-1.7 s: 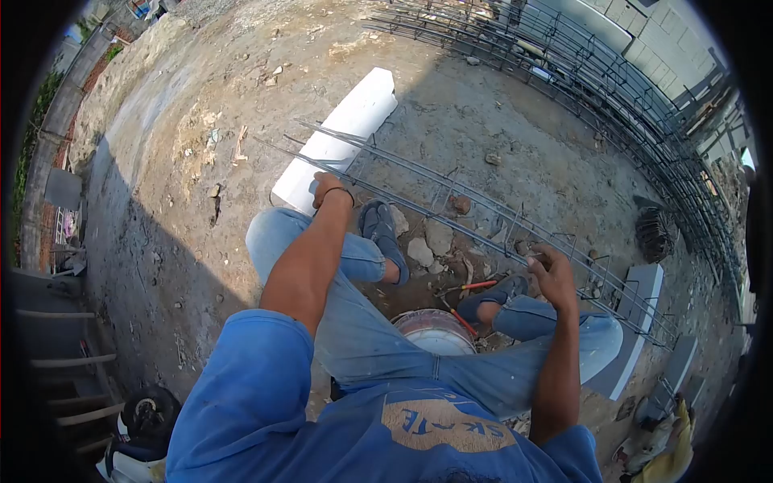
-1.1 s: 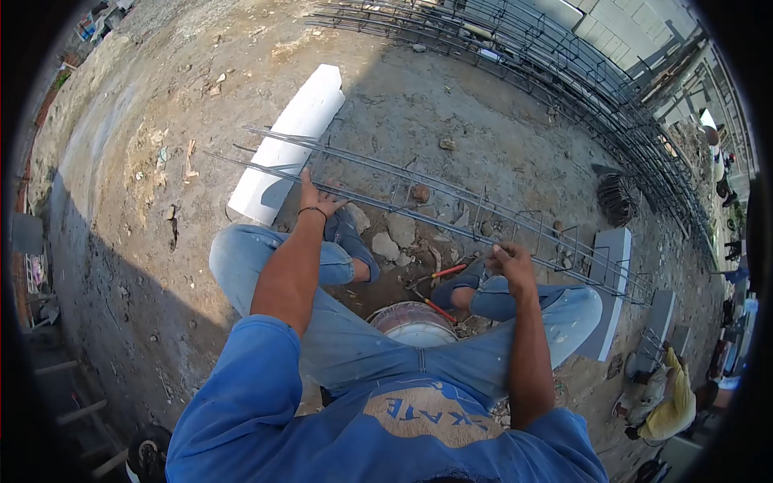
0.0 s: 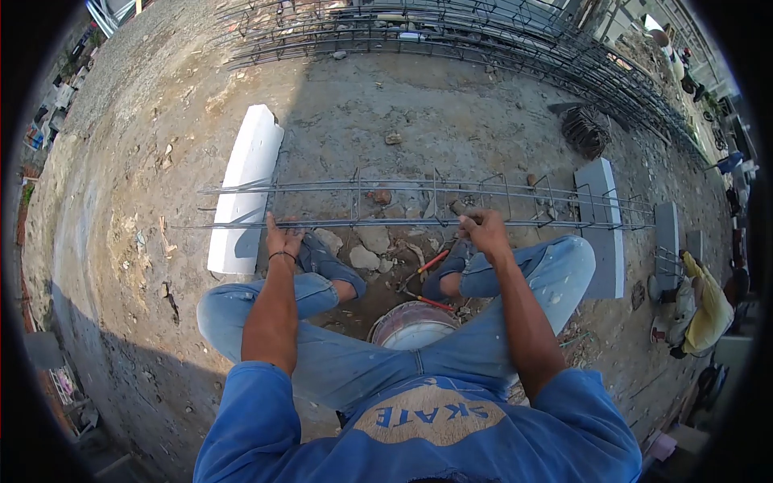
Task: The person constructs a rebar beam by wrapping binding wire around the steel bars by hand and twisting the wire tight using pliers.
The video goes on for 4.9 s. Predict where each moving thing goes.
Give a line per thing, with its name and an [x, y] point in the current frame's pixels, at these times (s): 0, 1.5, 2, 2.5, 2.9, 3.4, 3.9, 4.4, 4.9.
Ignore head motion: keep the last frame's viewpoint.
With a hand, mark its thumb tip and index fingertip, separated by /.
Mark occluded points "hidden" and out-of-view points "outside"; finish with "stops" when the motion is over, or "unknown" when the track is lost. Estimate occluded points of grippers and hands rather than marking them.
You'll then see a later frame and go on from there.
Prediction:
long steel rebar cage: [405, 203] [385, 204] [432, 201] [451, 201] [466, 201] [444, 203] [418, 204] [428, 203] [443, 203]
left hand: [267, 213]/[281, 215] [263, 220]/[279, 218] [265, 217]/[283, 217] [300, 208]/[307, 221] [318, 215]/[321, 207] [318, 216]/[323, 210] [326, 217]/[329, 212] [326, 214]/[332, 208] [445, 213]/[424, 214]
right hand: [464, 219]/[463, 220] [405, 230]/[399, 216] [409, 224]/[409, 222] [406, 223]/[403, 220] [437, 199]/[436, 198] [483, 212]/[482, 213] [474, 212]/[472, 214] [473, 210]/[471, 208] [474, 210]/[470, 207]

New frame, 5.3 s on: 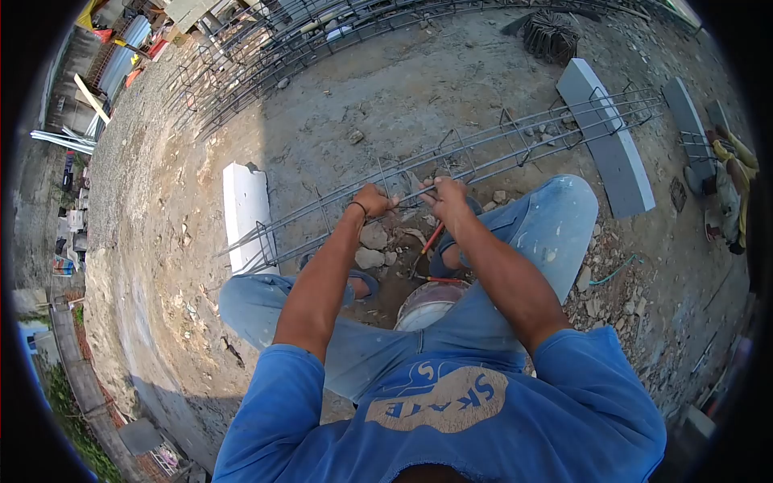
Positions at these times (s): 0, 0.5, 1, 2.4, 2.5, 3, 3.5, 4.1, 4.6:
long steel rebar cage: [405, 179] [412, 178] [416, 176] [456, 172] [455, 172] [475, 150] [461, 166] [411, 181] [409, 181]
right hand: [438, 178]/[434, 178] [436, 182]/[435, 182] [439, 195]/[438, 195] [448, 213]/[454, 216] [446, 214]/[451, 216] [591, 274]/[595, 265] [532, 305]/[532, 306] [497, 248]/[497, 249] [492, 264]/[494, 264]

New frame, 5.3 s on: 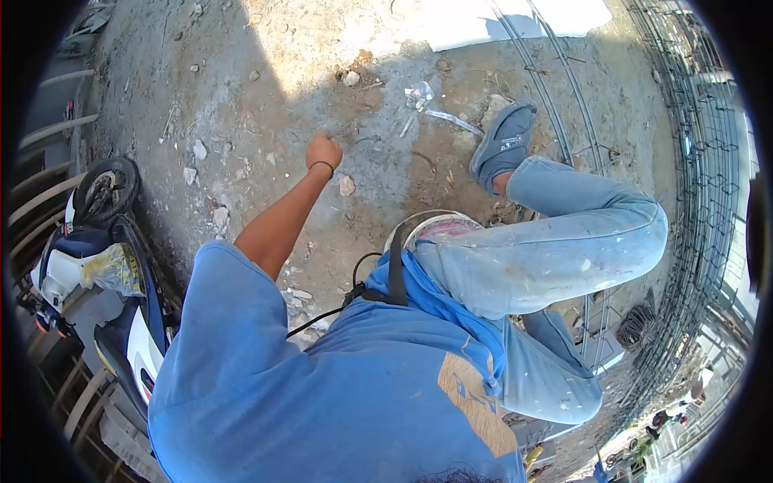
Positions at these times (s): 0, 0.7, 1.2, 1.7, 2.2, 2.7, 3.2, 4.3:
thin binding wire: hidden hidden hidden [469, 330] [573, 432] [597, 406] [585, 348] [601, 343]
left hand: [333, 141]/[329, 141] [339, 183]/[340, 182] [342, 182]/[335, 171] [520, 82]/[505, 88] [610, 431]/[609, 436] [589, 402]/[592, 406] [589, 325]/[575, 332] [675, 315]/[668, 315]
right hand: [506, 329]/[503, 329] [490, 329]/[487, 329] [471, 323]/[467, 322] [464, 325]/[460, 322] [558, 433]/[566, 434] [587, 419]/[594, 410] [587, 371]/[598, 367] [548, 355]/[548, 346]

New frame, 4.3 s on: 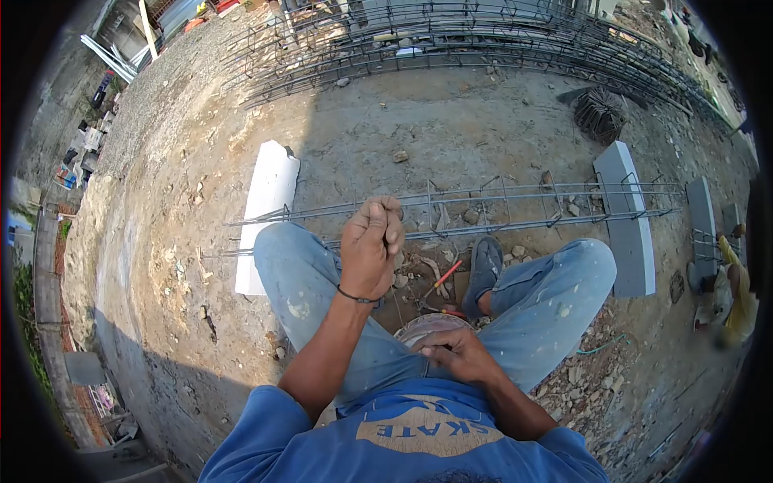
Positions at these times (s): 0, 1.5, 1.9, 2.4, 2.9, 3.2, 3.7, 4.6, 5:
thin binding wire: [401, 308] [489, 234] [491, 235] [493, 240] [500, 239] [517, 253] [532, 219] [552, 180] [550, 206]
left hand: [376, 204]/[396, 201] [446, 246]/[477, 248] [447, 250]/[475, 264] [454, 261]/[479, 272] [464, 265]/[481, 280] [463, 279]/[454, 295] [439, 254]/[461, 253] [466, 253]/[441, 218] [513, 240]/[520, 246]
right hand: [425, 354]/[416, 351] [513, 209]/[503, 195] [515, 208]/[508, 192] [519, 204]/[507, 191] [526, 208]/[514, 197] [575, 190]/[570, 190] [630, 149]/[626, 150] [596, 146]/[594, 149] [599, 149]/[597, 152]

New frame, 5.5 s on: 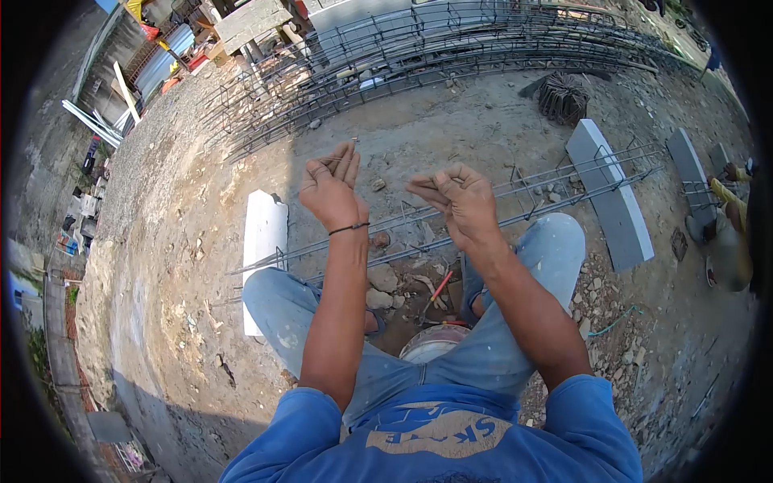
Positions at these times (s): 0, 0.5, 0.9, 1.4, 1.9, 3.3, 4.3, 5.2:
thin binding wire: [386, 169] [339, 214] [349, 223] [332, 230] [339, 234] [366, 257] [381, 226] [497, 201]
left hand: [311, 157]/[335, 150] [276, 165]/[288, 157] [307, 178]/[322, 186] [281, 183]/[297, 190] [281, 189]/[293, 193] [352, 198]/[354, 207] [344, 198]/[357, 196] [409, 233]/[403, 245]
right hand: [441, 172]/[438, 176] [379, 231]/[378, 234] [367, 251]/[367, 230] [352, 242]/[349, 242] [356, 246]/[352, 249] [371, 287]/[373, 288] [407, 236]/[409, 237] [510, 169]/[500, 178]

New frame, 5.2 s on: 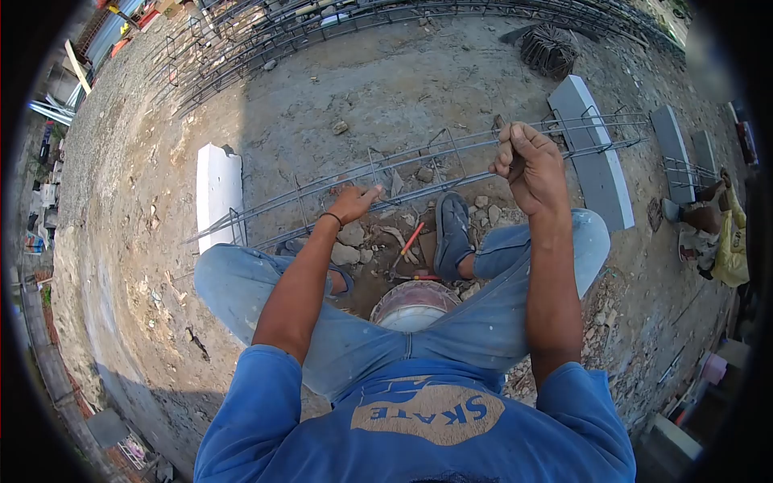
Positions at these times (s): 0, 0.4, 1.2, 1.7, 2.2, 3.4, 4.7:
long steel rebar cage: [399, 179] [401, 178] [412, 177] [425, 173] [429, 173] [390, 181] [388, 180]
thin binding wire: [498, 163] [505, 165] [499, 153] [500, 155] [492, 157] [398, 261] [386, 223]
left hand: [380, 187]/[371, 198] [379, 190]/[371, 201] [377, 192]/[368, 203] [379, 193]/[370, 208] [381, 201]/[370, 209] stops
right hand: [517, 127]/[504, 136] [520, 131]/[508, 140] [512, 132]/[501, 140] [510, 136]/[501, 145] [502, 139]/[492, 149] [405, 272]/[399, 276] [385, 221]/[380, 228]

